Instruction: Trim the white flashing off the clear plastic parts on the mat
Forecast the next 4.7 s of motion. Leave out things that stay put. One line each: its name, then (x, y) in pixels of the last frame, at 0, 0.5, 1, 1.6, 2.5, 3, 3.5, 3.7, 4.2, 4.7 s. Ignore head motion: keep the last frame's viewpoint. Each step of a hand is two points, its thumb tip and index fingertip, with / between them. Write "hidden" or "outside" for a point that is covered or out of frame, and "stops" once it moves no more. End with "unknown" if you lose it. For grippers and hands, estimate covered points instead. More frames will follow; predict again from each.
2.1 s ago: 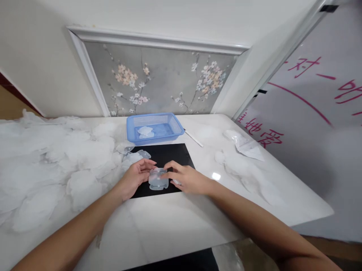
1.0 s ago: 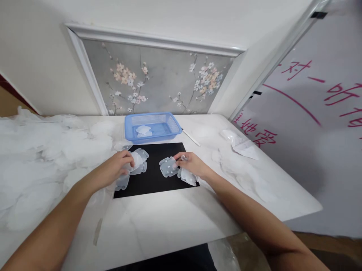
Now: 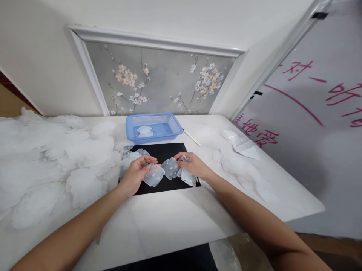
bunch of clear plastic parts: (188, 177) (179, 181) (177, 181) (177, 181) (187, 173) (185, 172) (182, 171) (184, 153) (158, 130) (158, 130)
clear plastic part: (154, 176) (155, 173) (155, 172) (157, 170) (165, 161) (164, 162) (164, 163) (164, 148) (138, 133) hidden
clear plastic part: hidden hidden hidden (134, 162) (148, 167) (148, 169) (148, 169) (147, 171) (153, 179) (167, 166)
left hand: (156, 163)/(155, 161) (145, 153)/(152, 155) (147, 158)/(153, 156) (130, 174)/(128, 165) (149, 159)/(144, 163) (145, 156)/(149, 159) (143, 155)/(148, 160) (143, 155)/(147, 161) (151, 179)/(152, 175) (138, 171)/(146, 159)
right hand: (178, 164)/(173, 162) (169, 172)/(170, 169) (167, 172)/(161, 174) (168, 171)/(158, 165) (172, 164)/(169, 153) (170, 162)/(171, 156) (169, 161)/(173, 158) (167, 142)/(171, 138) (145, 122)/(150, 123) (164, 170)/(162, 158)

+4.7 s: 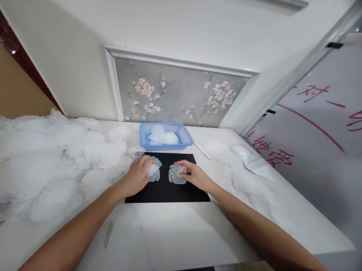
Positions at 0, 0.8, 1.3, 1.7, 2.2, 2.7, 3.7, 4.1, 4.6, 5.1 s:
clear plastic part: (178, 174) (180, 169) (181, 169) (183, 167) (184, 166) (184, 166) (185, 167) (186, 168) (187, 166) (188, 169)
clear plastic part: (153, 170) (170, 175) (166, 170) (166, 172) (166, 171) (166, 171) (165, 171) (165, 174) stops
left hand: (149, 175)/(157, 165) (166, 174)/(165, 173) (162, 173)/(164, 167) (162, 177)/(165, 167) (160, 178)/(165, 167) (162, 178)/(165, 167) (162, 172)/(165, 167) (163, 172)/(165, 168) (157, 179)/(165, 168) (157, 177)/(165, 168)
right hand: (175, 178)/(173, 166) (184, 163)/(181, 161) (185, 162)/(182, 162) (189, 160)/(185, 161) (191, 160)/(186, 159) (191, 163)/(186, 159) (188, 161)/(185, 157) (188, 159)/(186, 158) (189, 159)/(188, 156) (189, 157)/(184, 163)

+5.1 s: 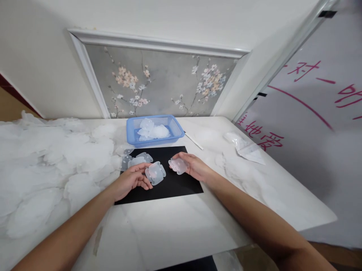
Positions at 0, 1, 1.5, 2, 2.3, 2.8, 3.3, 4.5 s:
clear plastic part: (178, 165) (172, 169) (173, 163) (175, 163) (175, 163) (173, 166) (178, 166) (160, 160)
clear plastic part: (155, 173) (169, 177) (171, 174) (172, 174) (171, 174) (171, 175) (178, 168) hidden
clear plastic part: (137, 163) (139, 167) (153, 173) (151, 172) (151, 172) (152, 171) (153, 173) (143, 164)
left hand: (146, 176)/(155, 166) (139, 165)/(140, 160) (151, 163)/(151, 163) (145, 160)/(152, 159) (145, 160)/(151, 160) (141, 156)/(153, 159) (141, 156)/(155, 159) (139, 162)/(143, 154)
right hand: (178, 152)/(174, 158) (173, 159)/(169, 160) (171, 161)/(171, 161) (174, 157)/(173, 159) (174, 157)/(173, 158) (170, 176)/(167, 161) (169, 168)/(173, 168) (154, 164)/(150, 155)

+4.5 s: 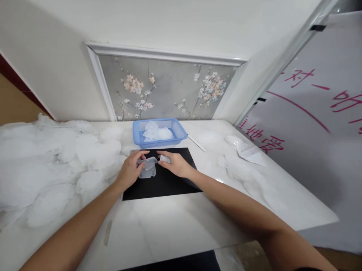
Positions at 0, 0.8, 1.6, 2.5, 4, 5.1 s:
clear plastic part: (165, 159) (184, 154) (184, 156) (184, 158) (185, 154) (163, 154)
clear plastic part: (149, 163) (172, 165) (171, 166) (171, 168) (174, 158) (154, 160)
clear plastic part: (147, 172) (150, 171) (153, 164) (154, 166) (153, 165) (144, 165)
left hand: (145, 160)/(149, 153) (149, 171)/(151, 164) (147, 160)/(149, 152) (145, 175)/(157, 158) (143, 152)/(155, 157) (152, 169)/(151, 155)
right hand: (159, 162)/(155, 154) (176, 158)/(173, 157) (176, 161)/(171, 157) (178, 166)/(174, 163) (177, 156)/(172, 152) (152, 155)/(156, 160)

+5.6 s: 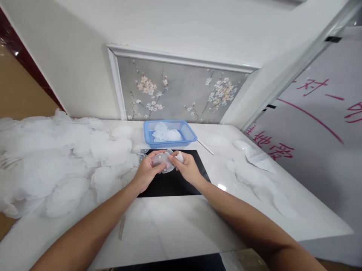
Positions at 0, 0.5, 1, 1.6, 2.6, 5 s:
clear plastic part: (169, 161) (168, 162) (168, 165) (177, 169) hidden hidden
left hand: (169, 165)/(166, 153) (167, 166)/(165, 154) (169, 163)/(165, 156) (168, 170)/(169, 156) (132, 160)/(132, 157) unknown
right hand: (168, 157)/(170, 162) (168, 157)/(170, 163) (168, 159)/(169, 165) (172, 163)/(177, 166) (157, 128)/(159, 122) unknown

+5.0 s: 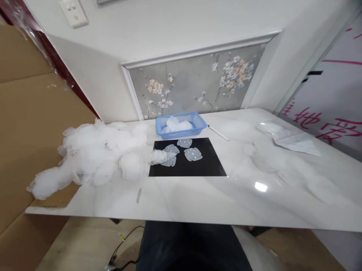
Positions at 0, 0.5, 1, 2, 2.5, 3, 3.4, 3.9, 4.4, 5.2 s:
clear plastic part: (193, 154) (193, 154) (185, 155) (184, 151) (185, 161) (166, 147) (168, 148) (169, 148) (170, 149) (172, 151)
clear plastic part: (184, 142) (184, 142) (184, 142) (184, 142) (184, 142) (184, 142) (186, 155) (187, 157) (188, 153) (190, 156)

